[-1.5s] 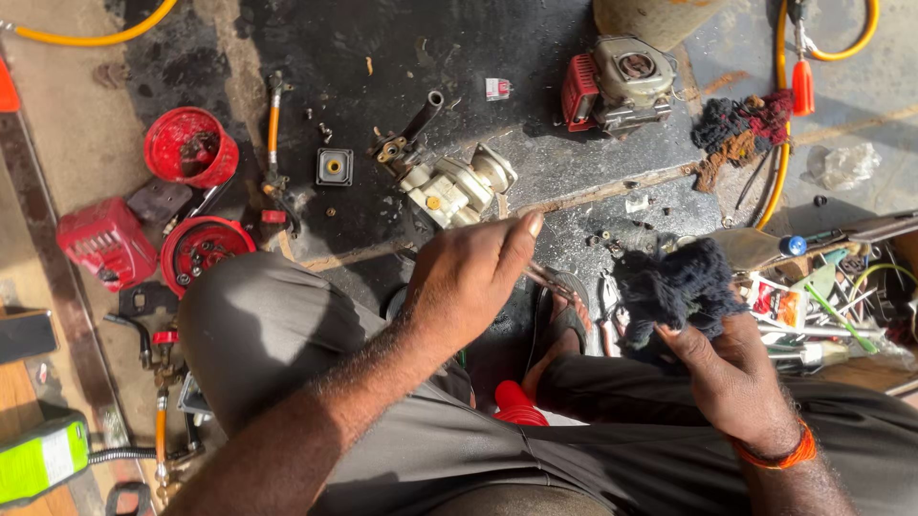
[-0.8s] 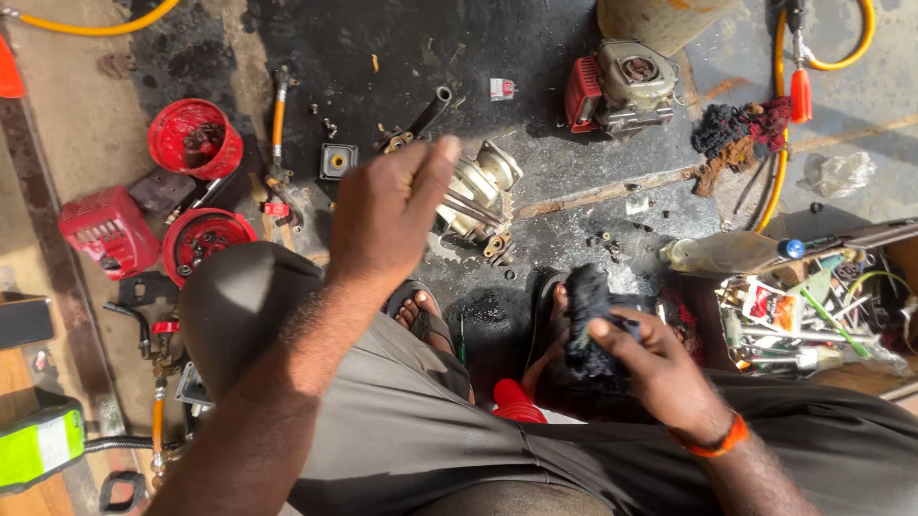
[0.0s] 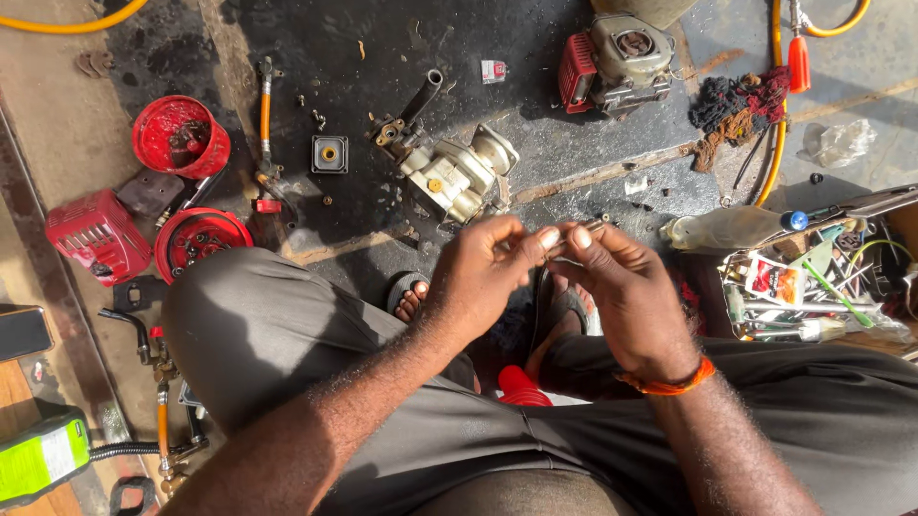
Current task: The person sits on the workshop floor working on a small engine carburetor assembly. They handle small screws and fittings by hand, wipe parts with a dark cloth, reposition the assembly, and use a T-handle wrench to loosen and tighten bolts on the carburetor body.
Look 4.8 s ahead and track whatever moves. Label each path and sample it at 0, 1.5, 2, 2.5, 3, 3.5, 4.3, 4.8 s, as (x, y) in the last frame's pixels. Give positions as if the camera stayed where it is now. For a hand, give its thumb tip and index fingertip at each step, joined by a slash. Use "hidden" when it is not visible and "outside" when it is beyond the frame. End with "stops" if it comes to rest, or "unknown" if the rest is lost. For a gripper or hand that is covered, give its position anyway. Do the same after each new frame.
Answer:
long metal bolt: (571, 236) (509, 262) (501, 256) stops
left hand: (544, 233)/(527, 255) (492, 237)/(487, 261) (488, 233)/(492, 254) (472, 225)/(474, 241) (469, 222)/(469, 235) stops
right hand: (582, 239)/(553, 240) (505, 274)/(511, 265) (509, 265)/(517, 247) (501, 262)/(500, 264) (507, 250)/(489, 272) (508, 252)/(492, 269) (505, 252)/(486, 276) (505, 255)/(492, 270)

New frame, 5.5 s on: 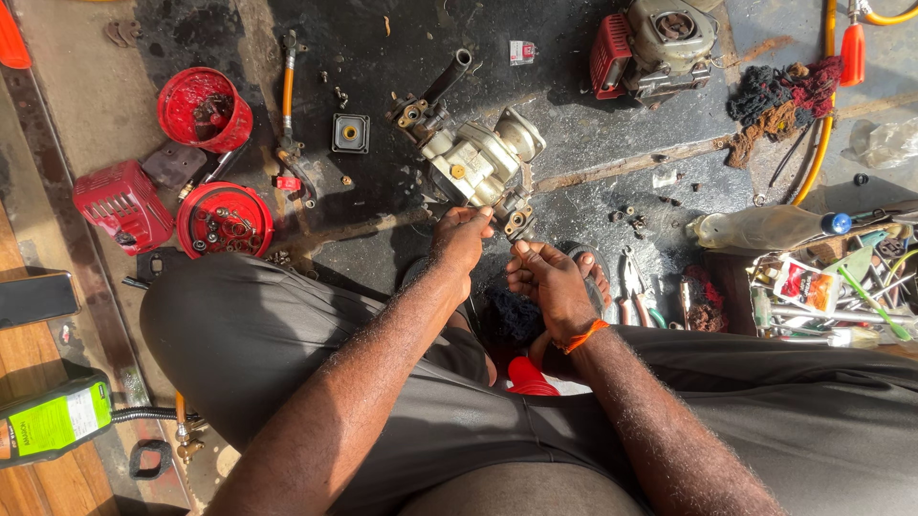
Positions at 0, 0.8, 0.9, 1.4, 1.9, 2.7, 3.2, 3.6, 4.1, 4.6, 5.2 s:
long metal bolt: hidden hidden hidden (556, 224) (548, 226) (542, 229) (531, 236) (533, 228) stops
left hand: (487, 211)/(482, 219) (516, 249)/(514, 271) (521, 242)/(515, 268) (527, 211)/(520, 244) (528, 210)/(519, 238) (532, 209)/(535, 249) (525, 218)/(519, 260) (529, 217)/(528, 252) (534, 240)/(493, 224) (536, 239)/(502, 182) (524, 197)/(491, 173)
right hand: (526, 244)/(514, 260) (511, 289)/(524, 274) (519, 292)/(528, 277) (585, 233)/(575, 232) (573, 236)/(561, 234) (545, 222)/(540, 225) (546, 232)/(542, 231) (544, 225)/(538, 229) (542, 228)/(539, 227) (543, 225)/(538, 230) (542, 225)/(535, 233)

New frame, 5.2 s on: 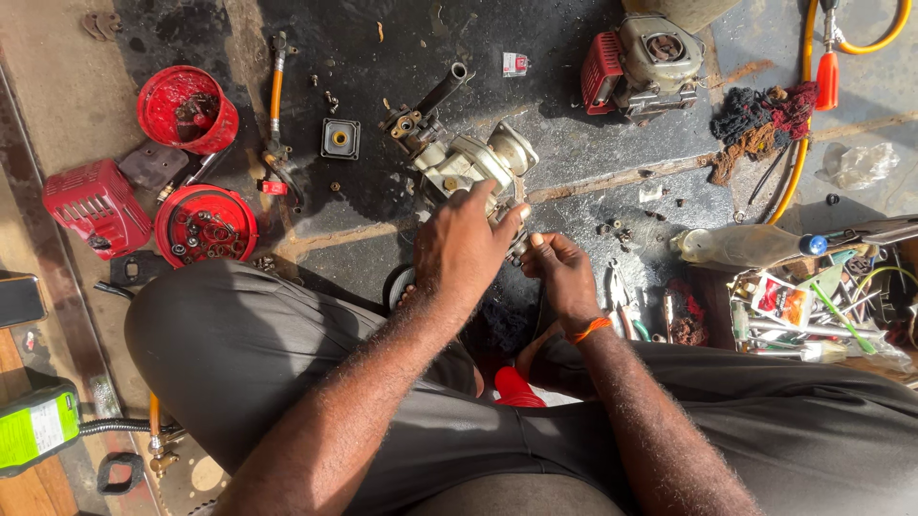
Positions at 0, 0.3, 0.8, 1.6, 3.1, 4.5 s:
silver carburetor assembly: (465, 169) (471, 173) (466, 176) (466, 176) (469, 174) (457, 106)
left hand: (520, 215)/(487, 190) (461, 154)/(428, 145) (396, 141)/(343, 139) (395, 146)/(359, 149) (408, 150)/(374, 155) (409, 58)/(377, 82)
right hand: (536, 241)/(527, 249) (534, 241)/(528, 246) (529, 243)/(527, 248) (526, 245)/(523, 249) (521, 250)/(521, 251) (507, 160)/(502, 159)

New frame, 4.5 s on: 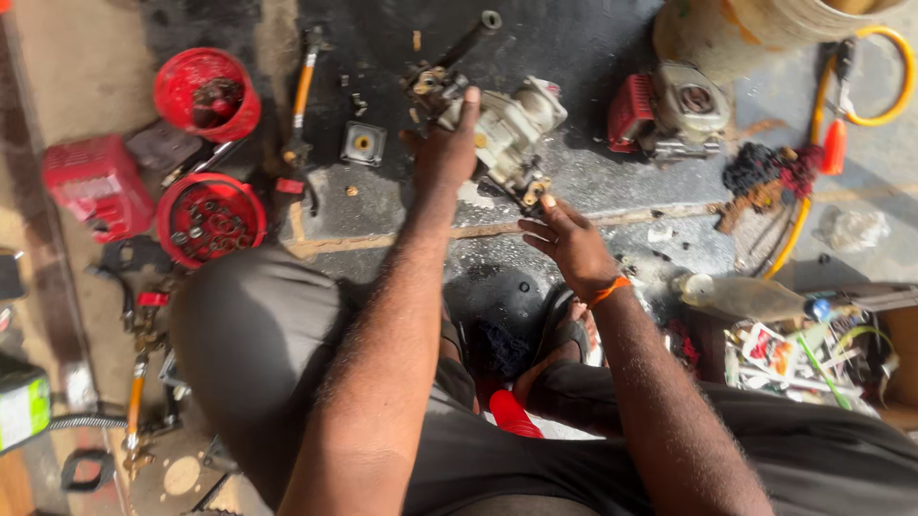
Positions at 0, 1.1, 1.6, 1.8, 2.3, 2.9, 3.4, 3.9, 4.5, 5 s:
T-handle wrench: hidden (659, 460) (665, 416) (668, 394) (677, 320) (624, 308) (636, 305) (630, 305) (617, 306) (616, 313)
left hand: (470, 89)/(424, 102) (644, 454)/(632, 377) (671, 328)/(634, 311) (707, 330)/(672, 324) (614, 263)/(647, 274) (597, 265)/(612, 279) (646, 291)/(659, 315) (632, 289)/(642, 311) (617, 283)/(627, 305) (612, 279)/(616, 307)
right hand: (550, 200)/(539, 194) (674, 469)/(688, 462) (748, 497)/(748, 477) (861, 510)/(863, 484) (737, 414)/(736, 385) (691, 395)/(692, 366) (722, 422)/(684, 406) (751, 417)/(713, 384) (692, 425)/(665, 399) (698, 404)/(701, 386)

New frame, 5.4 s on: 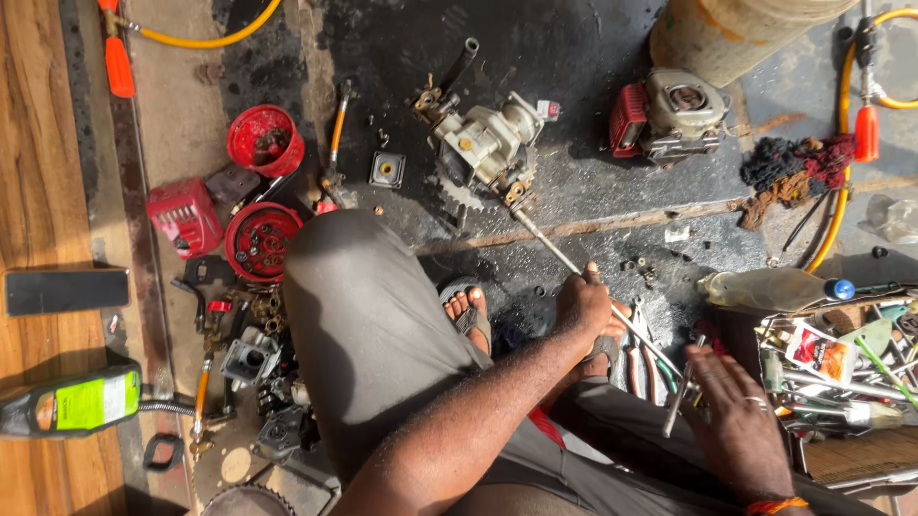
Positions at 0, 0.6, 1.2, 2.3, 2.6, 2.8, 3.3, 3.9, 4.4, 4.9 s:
left hand: (593, 264)/(603, 291) (581, 264)/(597, 289) (593, 271)/(607, 293) (618, 282)/(635, 308) (618, 282)/(626, 303) (615, 279)/(626, 305) (621, 271)/(631, 293) (613, 270)/(625, 293) stops
right hand: (692, 389)/(690, 378) (682, 395)/(673, 385) (686, 394)/(662, 399) (695, 372)/(662, 384) (716, 406)/(687, 373) (676, 386)/(675, 365) (725, 386)/(710, 375) (696, 375)/(689, 371) (715, 369)/(691, 368) (706, 373)/(707, 359)

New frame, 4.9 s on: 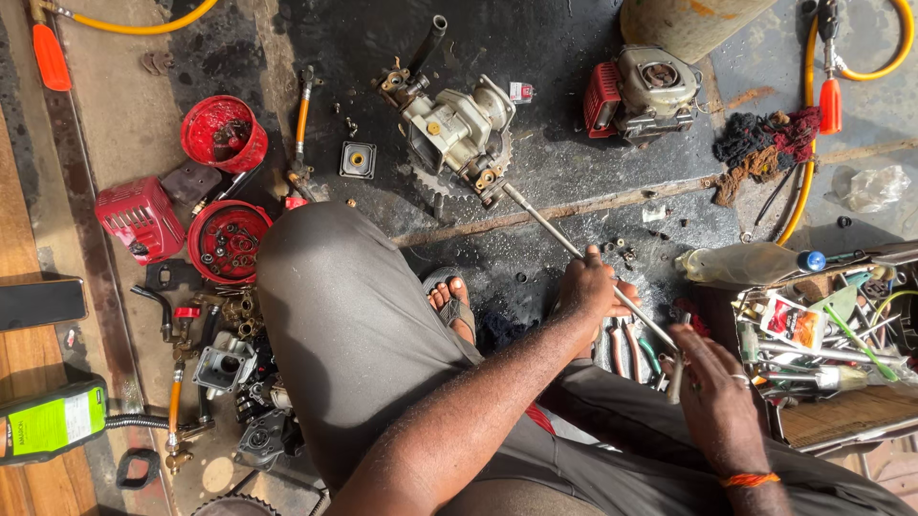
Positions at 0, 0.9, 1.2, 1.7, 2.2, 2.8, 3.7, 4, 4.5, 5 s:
left hand: (590, 249)/(604, 270) (587, 244)/(602, 266) (585, 245)/(598, 265) (580, 245)/(597, 267) (648, 239)/(658, 264) (494, 130)/(463, 61) (503, 123)/(474, 77) (498, 122)/(474, 79) (498, 123)/(473, 77) (499, 116)/(466, 60)
right hand: (690, 353)/(689, 338) (694, 349)/(679, 351) (691, 356)/(685, 360) (691, 356)/(671, 358) (672, 373)/(671, 338) (663, 382)/(663, 343) (668, 352)/(669, 322) (680, 325)/(653, 335) (647, 342)/(665, 325) (655, 288)/(689, 310)

